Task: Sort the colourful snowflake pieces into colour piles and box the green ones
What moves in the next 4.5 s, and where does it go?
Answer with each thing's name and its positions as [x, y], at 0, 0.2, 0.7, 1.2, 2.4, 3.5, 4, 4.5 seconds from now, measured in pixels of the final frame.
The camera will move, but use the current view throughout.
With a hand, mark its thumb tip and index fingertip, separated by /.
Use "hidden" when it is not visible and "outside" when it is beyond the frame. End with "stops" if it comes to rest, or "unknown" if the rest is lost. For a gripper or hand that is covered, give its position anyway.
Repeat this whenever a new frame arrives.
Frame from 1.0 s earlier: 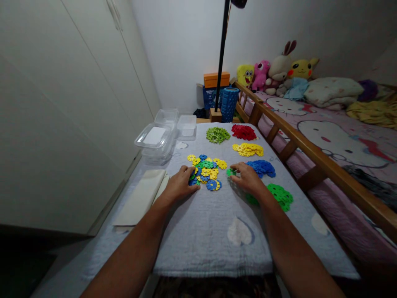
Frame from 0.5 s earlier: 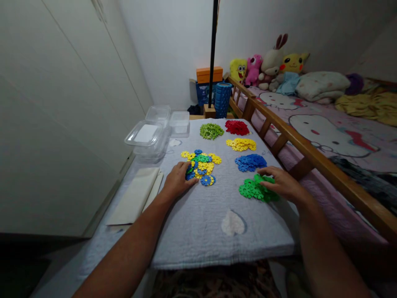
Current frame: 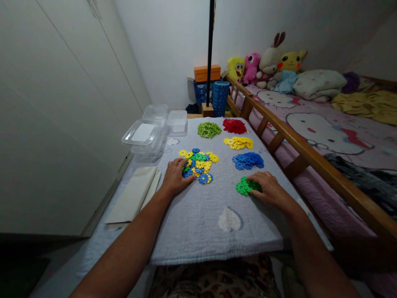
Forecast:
yellow snowflake piece: [215, 158] [215, 158] [215, 158] [215, 158] [215, 158] [238, 141] hidden hidden
right hand: [251, 190]/[246, 182] [249, 188]/[244, 181] [203, 183]/[205, 176] [205, 184]/[204, 178] [220, 163]/[219, 157] [238, 144]/[236, 140] [219, 151]/[215, 146] [214, 158]/[210, 151]

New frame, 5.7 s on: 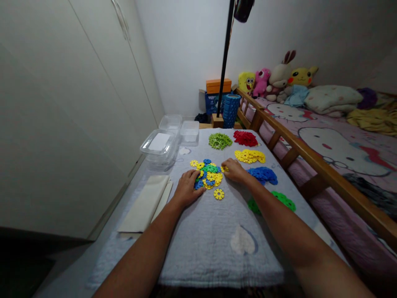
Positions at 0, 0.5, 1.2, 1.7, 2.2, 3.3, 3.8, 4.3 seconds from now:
yellow snowflake piece: [225, 169] [244, 154] hidden hidden hidden hidden hidden hidden
blue snowflake piece: [207, 161] [207, 161] [207, 161] [207, 161] [207, 162] [251, 171] hidden hidden
right hand: [226, 171]/[221, 168] [242, 158]/[242, 153] [238, 154]/[238, 150] [213, 174]/[210, 167] [212, 165]/[208, 160] [250, 170]/[247, 170] [223, 179]/[220, 177] [212, 186]/[211, 184]

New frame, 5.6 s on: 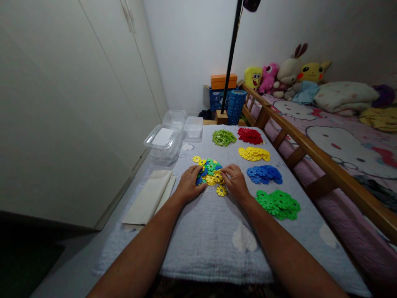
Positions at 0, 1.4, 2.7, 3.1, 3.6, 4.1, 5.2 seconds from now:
yellow snowflake piece: hidden [219, 178] [251, 152] [247, 152] hidden hidden hidden
right hand: [221, 173]/[218, 174] [237, 161]/[234, 160] [249, 154]/[248, 151] [246, 152]/[245, 150] [218, 181]/[218, 175] [224, 177]/[221, 171] [239, 173]/[236, 170]

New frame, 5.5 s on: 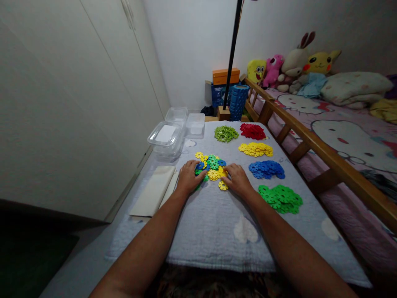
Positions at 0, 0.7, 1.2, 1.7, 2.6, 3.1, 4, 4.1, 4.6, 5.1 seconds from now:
yellow snowflake piece: [222, 172] [225, 172] [260, 162] [261, 150] hidden hidden hidden hidden hidden hidden
blue snowflake piece: [221, 163] [221, 163] [221, 163] [221, 163] [222, 163] [227, 163] [251, 170] hidden hidden hidden
right hand: [222, 177]/[222, 173] [226, 176]/[224, 168] [260, 165]/[261, 159] [259, 154]/[258, 150] [222, 168]/[220, 161] [225, 167]/[223, 162] [248, 171]/[244, 166] [235, 177]/[233, 173] [224, 186]/[225, 182] [221, 184]/[219, 176]

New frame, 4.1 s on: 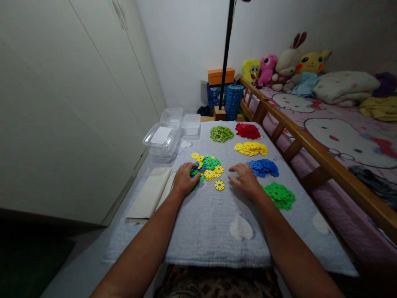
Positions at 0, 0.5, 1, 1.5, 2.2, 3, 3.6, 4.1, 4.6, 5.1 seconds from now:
yellow snowflake piece: [220, 185] [220, 182] [216, 179] [235, 158] [247, 147] hidden hidden hidden hidden hidden
yellow snowflake piece: [219, 170] [219, 170] [219, 170] [219, 170] [219, 170] [217, 171] [222, 171] [248, 149] [244, 146] hidden
left hand: [199, 174]/[198, 168] [198, 173]/[198, 168] [198, 174]/[198, 168] [198, 174]/[198, 168] [197, 173]/[197, 169] [205, 180]/[203, 167] [210, 164]/[207, 159] [213, 189]/[209, 166] [209, 182]/[208, 170] [205, 180]/[205, 169]
right hand: [230, 177]/[229, 172] [220, 186]/[221, 182] [217, 183]/[215, 176] [236, 161]/[235, 156] [243, 148]/[243, 144] [217, 173]/[216, 166] [221, 174]/[218, 166] [244, 153]/[243, 147] [244, 147]/[241, 143] [211, 172]/[209, 164]

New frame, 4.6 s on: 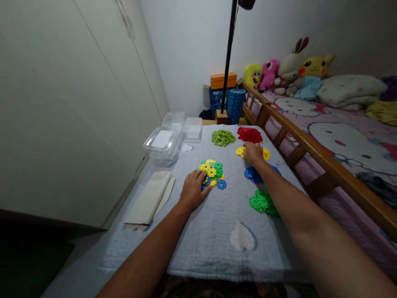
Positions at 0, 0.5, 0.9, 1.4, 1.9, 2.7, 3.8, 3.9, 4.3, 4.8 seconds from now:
yellow snowflake piece: [212, 172] [211, 173] [218, 172] [254, 161] [266, 151] hidden hidden hidden hidden hidden
green snowflake piece: hidden hidden hidden [220, 174] [220, 174] [220, 174] [236, 174] [247, 176] [268, 198] [256, 196]
left hand: [209, 187]/[208, 174] [205, 185]/[205, 173] [204, 185]/[199, 173] [203, 184]/[201, 177] stops
right hand: [245, 152]/[242, 147] [211, 177]/[209, 168] [220, 175]/[216, 170] [250, 165]/[249, 160] [265, 151]/[264, 149] [246, 158]/[244, 156] [235, 178]/[233, 169] [247, 180]/[244, 172] [265, 202]/[259, 194] [252, 201]/[249, 192]

